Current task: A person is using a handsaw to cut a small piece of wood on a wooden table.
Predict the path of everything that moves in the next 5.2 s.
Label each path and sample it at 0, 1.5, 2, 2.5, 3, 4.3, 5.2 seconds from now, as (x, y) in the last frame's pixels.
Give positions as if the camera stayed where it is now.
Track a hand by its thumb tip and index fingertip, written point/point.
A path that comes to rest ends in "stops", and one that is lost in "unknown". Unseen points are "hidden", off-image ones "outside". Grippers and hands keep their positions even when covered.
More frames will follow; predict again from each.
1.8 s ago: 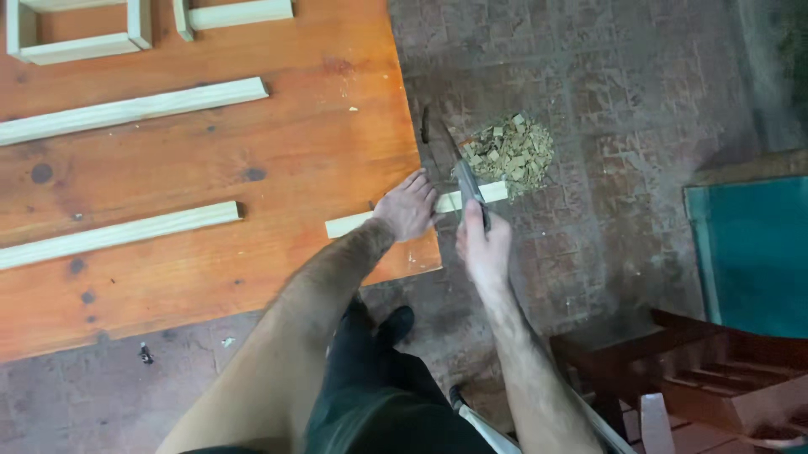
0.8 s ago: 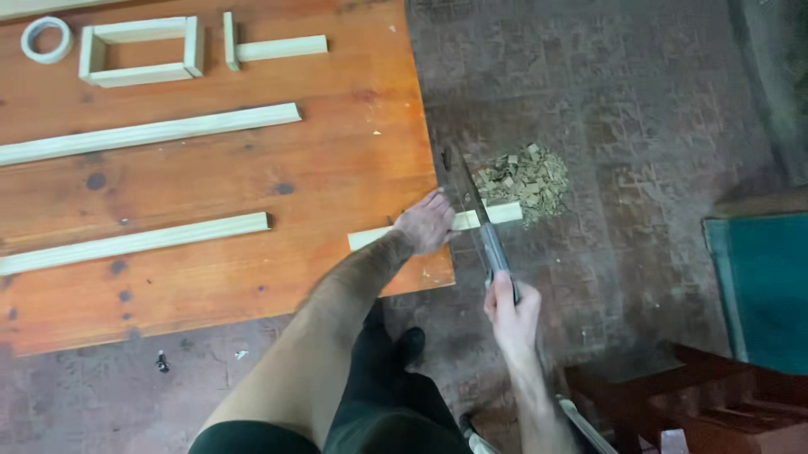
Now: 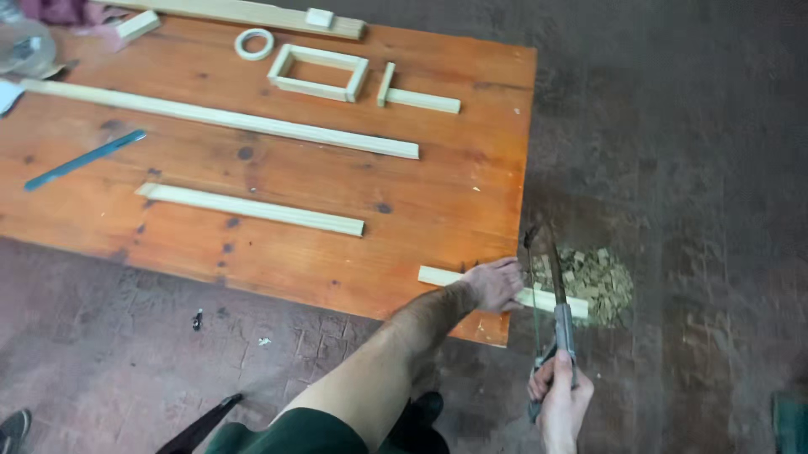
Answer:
metal hacksaw: (558, 309) (558, 329) (563, 304) (646, 325) (664, 323) (574, 268) (562, 243)
short pale wood strip: (502, 291) (500, 294) (500, 293) (501, 294) (503, 279) (502, 264) (502, 265)
left hand: (525, 311)/(519, 285) (524, 312)/(518, 290) (521, 308)/(520, 288) (528, 312)/(522, 288) (525, 291)/(526, 279) (521, 280)/(519, 259) (527, 280)/(524, 257)
right hand: (563, 352)/(548, 382) (565, 403)/(539, 424) (572, 353)/(544, 389) outside (673, 431)/(631, 440) (586, 349)/(548, 363) (569, 314)/(534, 327)

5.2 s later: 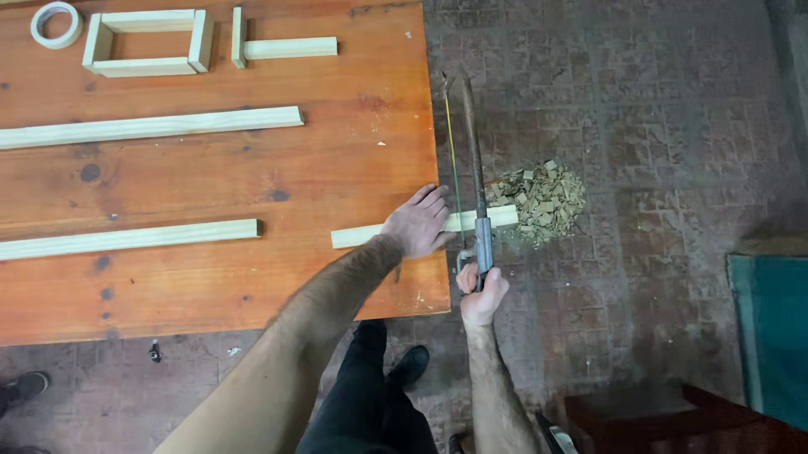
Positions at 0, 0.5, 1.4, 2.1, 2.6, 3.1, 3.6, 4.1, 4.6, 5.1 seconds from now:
metal hacksaw: (477, 189) (470, 210) (482, 243) (476, 240) (481, 259) (475, 216) (477, 238) (483, 207) (481, 255) (479, 246)
right hand: (499, 267)/(468, 287) (494, 298)/(465, 314) (496, 339)/(475, 353) (498, 308)/(477, 344) (499, 341)/(477, 365) (493, 268)/(468, 298) (497, 302)/(468, 336) (500, 263)/(471, 293) (506, 317)/(478, 347) (506, 319)/(475, 345)

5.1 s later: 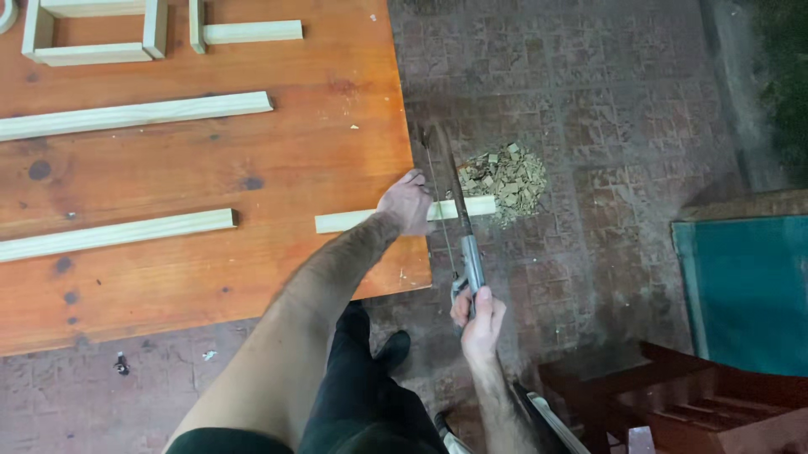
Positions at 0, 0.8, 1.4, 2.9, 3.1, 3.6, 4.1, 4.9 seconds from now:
metal hacksaw: (461, 221) (455, 201) (452, 188) (459, 219) (450, 180) (453, 185) (455, 205) (453, 181)
left hand: (437, 225)/(424, 206) (427, 209)/(424, 207) (430, 219)/(422, 209) (433, 214)/(423, 207) (434, 217)/(424, 207) (429, 209)/(423, 209) (433, 216)/(425, 208) (434, 208)/(425, 206)
right hand: (489, 286)/(462, 313) (475, 253)/(454, 288) (468, 232)/(449, 270) (477, 273)/(460, 311) (464, 217)/(448, 255) (475, 225)/(454, 261) (476, 254)/(456, 290) (472, 220)/(454, 254)

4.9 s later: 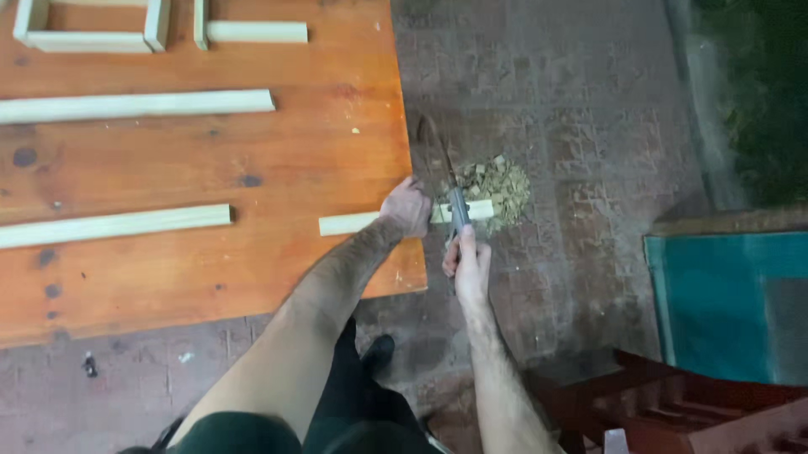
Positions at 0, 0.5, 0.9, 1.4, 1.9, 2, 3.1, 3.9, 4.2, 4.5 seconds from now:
metal hacksaw: (452, 188) (451, 213) (493, 222) (469, 187) (463, 183) (464, 183) (464, 197) (463, 235) (464, 197) (471, 247)
right hand: (469, 226)/(451, 259) (469, 277)/(451, 303) (512, 331)/(482, 345) (491, 270)/(460, 290) (485, 259)/(456, 281) (484, 260)/(456, 282) (479, 269)/(450, 289) (486, 304)/(458, 331) (477, 240)/(452, 275) (493, 319)/(470, 347)

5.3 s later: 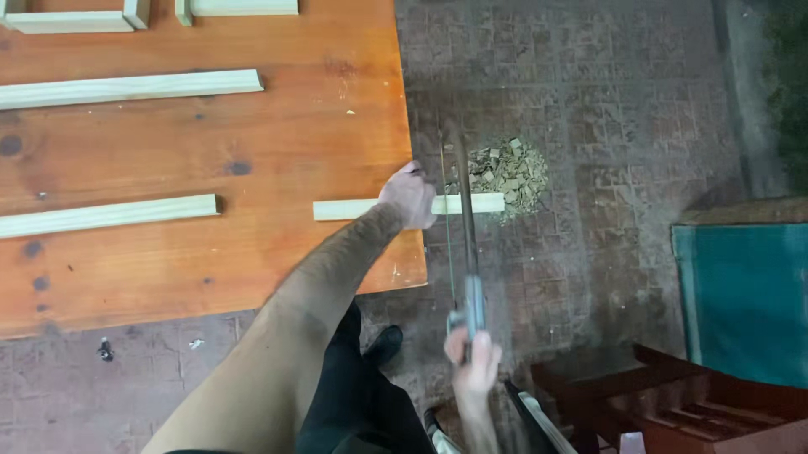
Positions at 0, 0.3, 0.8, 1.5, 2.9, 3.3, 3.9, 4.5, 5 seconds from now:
metal hacksaw: (467, 243) (468, 210) (467, 237) (471, 223) (451, 169) (463, 207) (469, 209) (472, 224) (468, 217)
right hand: (490, 332)/(455, 358) (491, 255)/(463, 286) (492, 304)/(470, 339) (487, 285)/(471, 306) (462, 195)/(454, 229) (482, 251)/(466, 293) (485, 252)/(470, 306) (489, 280)/(467, 317) (487, 267)/(463, 308)

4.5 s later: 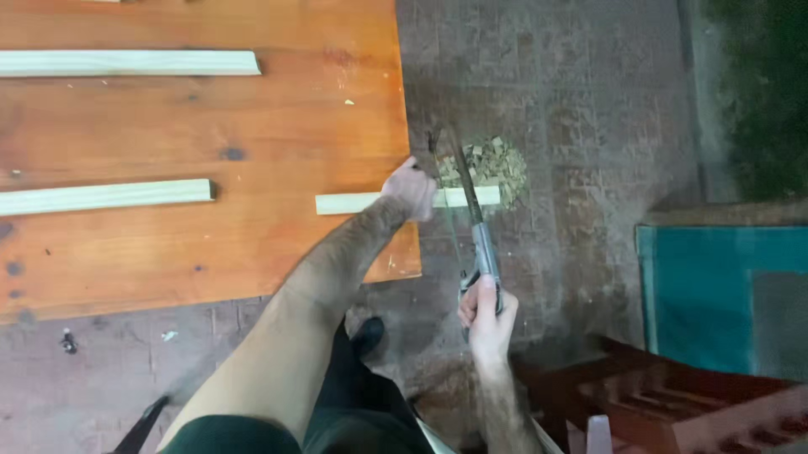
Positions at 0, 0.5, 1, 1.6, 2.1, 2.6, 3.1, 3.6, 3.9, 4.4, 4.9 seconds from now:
metal hacksaw: (475, 221) (472, 213) (472, 199) (476, 219) (472, 182) (482, 214) (483, 240) (480, 240) (470, 249) (480, 246) (465, 194)
left hand: (433, 199)/(422, 197) (434, 202)/(427, 208) (429, 192)/(422, 193) (435, 213)/(421, 205) (434, 199)/(422, 199) (432, 207)/(424, 202) (431, 205)/(419, 196) (430, 208)/(423, 199) (426, 222)/(417, 205) (419, 215)/(413, 208) (426, 196)/(415, 204)
right hand: (489, 274)/(468, 309) (490, 261)/(465, 300) (490, 255)/(467, 282) (493, 290)/(467, 305) (482, 225)/(460, 259) (497, 263)/(477, 306) (506, 313)/(474, 345) (502, 314)/(476, 348) (491, 325)/(469, 357) (502, 317)/(473, 356) (473, 232)/(453, 266)

